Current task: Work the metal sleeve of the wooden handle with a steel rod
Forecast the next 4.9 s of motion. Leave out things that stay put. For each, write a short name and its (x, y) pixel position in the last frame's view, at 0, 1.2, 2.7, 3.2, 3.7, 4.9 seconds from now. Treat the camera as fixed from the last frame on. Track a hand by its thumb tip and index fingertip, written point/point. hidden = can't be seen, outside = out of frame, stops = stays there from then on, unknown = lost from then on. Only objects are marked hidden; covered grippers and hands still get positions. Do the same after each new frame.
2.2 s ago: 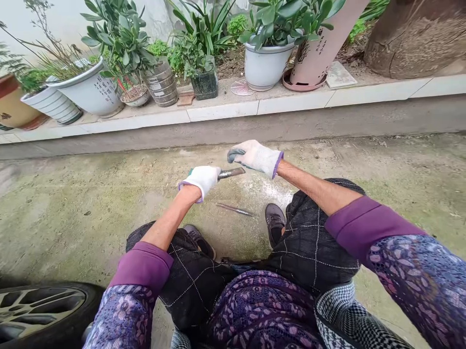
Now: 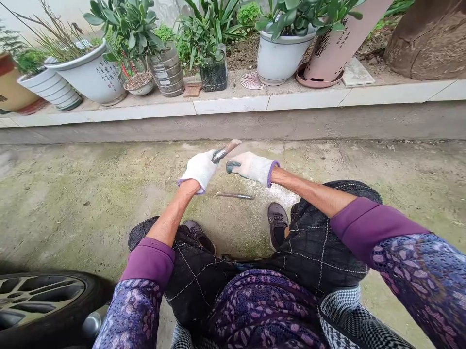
long wooden handle with coiled metal sleeve: (215, 158) (221, 163) (215, 163) (221, 169) (220, 166) (217, 135)
short rod with metal-wrapped end: (235, 196) (238, 189) (243, 182) (242, 182) (246, 180) (254, 193)
left hand: (217, 160)/(216, 159) (216, 164)/(218, 164) (215, 163)/(216, 164) (223, 170)/(222, 172) (214, 168)/(215, 169) (220, 125)/(215, 126)
right hand: (231, 170)/(231, 173) (239, 160)/(238, 164) (234, 167)/(234, 171) (235, 161)/(233, 163) (237, 164)/(234, 167) (224, 165)/(223, 158)

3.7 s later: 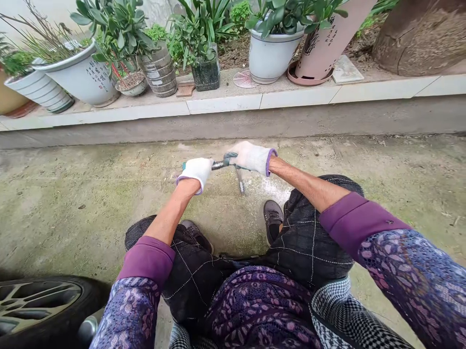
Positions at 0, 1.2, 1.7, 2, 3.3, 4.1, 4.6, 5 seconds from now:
long wooden handle with coiled metal sleeve: (214, 166) (209, 135) (215, 126) (237, 107) (233, 164) (250, 147) (240, 131) (244, 181)
short rod with metal-wrapped end: (240, 179) (247, 191) (247, 186) (244, 188) (231, 196) (229, 189) stops
left hand: (208, 168)/(209, 168) (212, 125)/(207, 126) (213, 123)/(208, 125) (222, 141)/(221, 140) (223, 168)/(224, 168) (225, 164)/(225, 164) (229, 162)/(233, 159) unknown
right hand: (230, 164)/(228, 166) (218, 165)/(216, 157) (235, 136)/(236, 128) (245, 117)/(248, 124) (243, 161)/(244, 164) (250, 152)/(257, 149) (247, 138)/(254, 141) (251, 184)/(256, 183)

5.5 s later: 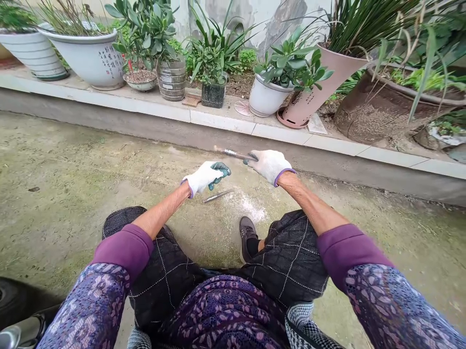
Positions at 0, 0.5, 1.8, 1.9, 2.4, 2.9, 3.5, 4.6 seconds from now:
long wooden handle with coiled metal sleeve: (242, 157) (232, 180) (231, 149) (230, 147) (231, 148) (232, 148) (233, 184) (237, 143)
short rod with metal-wrapped end: (218, 196) (218, 197) (225, 213) (225, 212) (225, 211) (227, 214) (225, 212) (217, 226)
left hand: (225, 176)/(228, 175) (215, 179)/(218, 179) (216, 175)/(221, 173) (215, 175)/(219, 172) (214, 184)/(219, 182) (219, 172)/(223, 170) (217, 187)/(218, 186) (216, 187)/(218, 187)
right hand: (245, 162)/(250, 162) (240, 186)/(240, 188) (235, 155)/(239, 158) (235, 157)/(236, 161) unknown

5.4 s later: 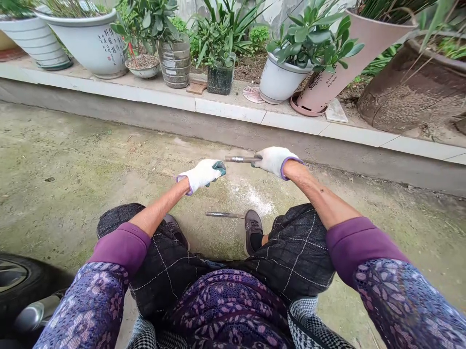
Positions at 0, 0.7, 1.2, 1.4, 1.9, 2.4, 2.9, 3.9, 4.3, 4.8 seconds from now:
long wooden handle with coiled metal sleeve: (250, 160) (233, 168) (246, 163) (241, 156) (232, 151) (242, 173) (243, 168) (242, 161) (242, 158) (230, 157)
short rod with metal-wrapped end: (224, 215) (222, 217) (222, 217) (222, 217) (222, 217) (221, 213) (219, 205) (219, 207) stops
left hand: (223, 174)/(224, 176) (219, 171)/(223, 170) (226, 173)/(227, 174) (226, 170)/(227, 172) (222, 168)/(226, 168) (223, 177)/(227, 179) (223, 178)/(222, 181) (223, 177)/(226, 176) (226, 173)/(228, 172) (222, 166)/(226, 166)
right hand: (250, 167)/(257, 166) (241, 175)/(240, 175) (244, 170)/(250, 169) (243, 162)/(246, 159) (240, 160)/(240, 161) (245, 180)/(249, 179) (246, 173)/(250, 171) unknown

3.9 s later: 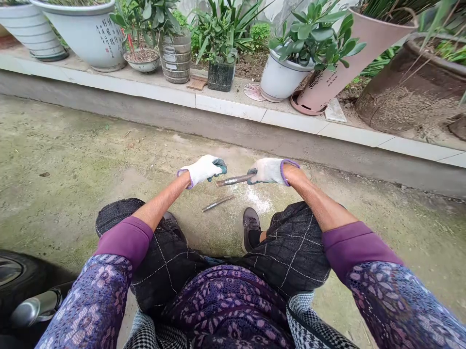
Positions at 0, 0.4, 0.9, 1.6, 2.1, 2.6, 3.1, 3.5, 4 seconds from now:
long wooden handle with coiled metal sleeve: (242, 158) (242, 155) (231, 153) (244, 156) (237, 163) (240, 160) (242, 158) (235, 152) (244, 168)
left hand: (223, 173)/(226, 173) (226, 169)/(228, 169) (222, 163)/(226, 163) (227, 170)/(229, 170) (224, 167)/(227, 168) (224, 171)/(226, 173) (228, 167)/(230, 166) (225, 168)/(231, 169) (227, 176)/(229, 176)

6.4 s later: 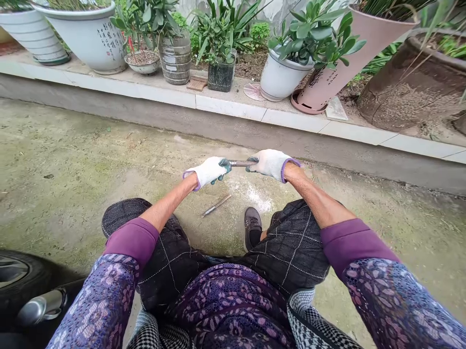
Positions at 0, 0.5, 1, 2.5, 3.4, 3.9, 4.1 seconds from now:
long wooden handle with coiled metal sleeve: (245, 164) (233, 144) (218, 127) (202, 141) (195, 145) (210, 175) (207, 156)
short rod with metal-wrapped end: (216, 206) (216, 201) hidden (240, 186) (236, 193) stops
left hand: (229, 171)/(229, 173) (219, 156)/(224, 151) unknown
right hand: (246, 171)/(250, 169) (237, 153)/(238, 155) (224, 141)/(224, 142) (228, 150)/(227, 156) (213, 165)/(213, 172) (224, 156)/(222, 160) (220, 156)/(215, 158)

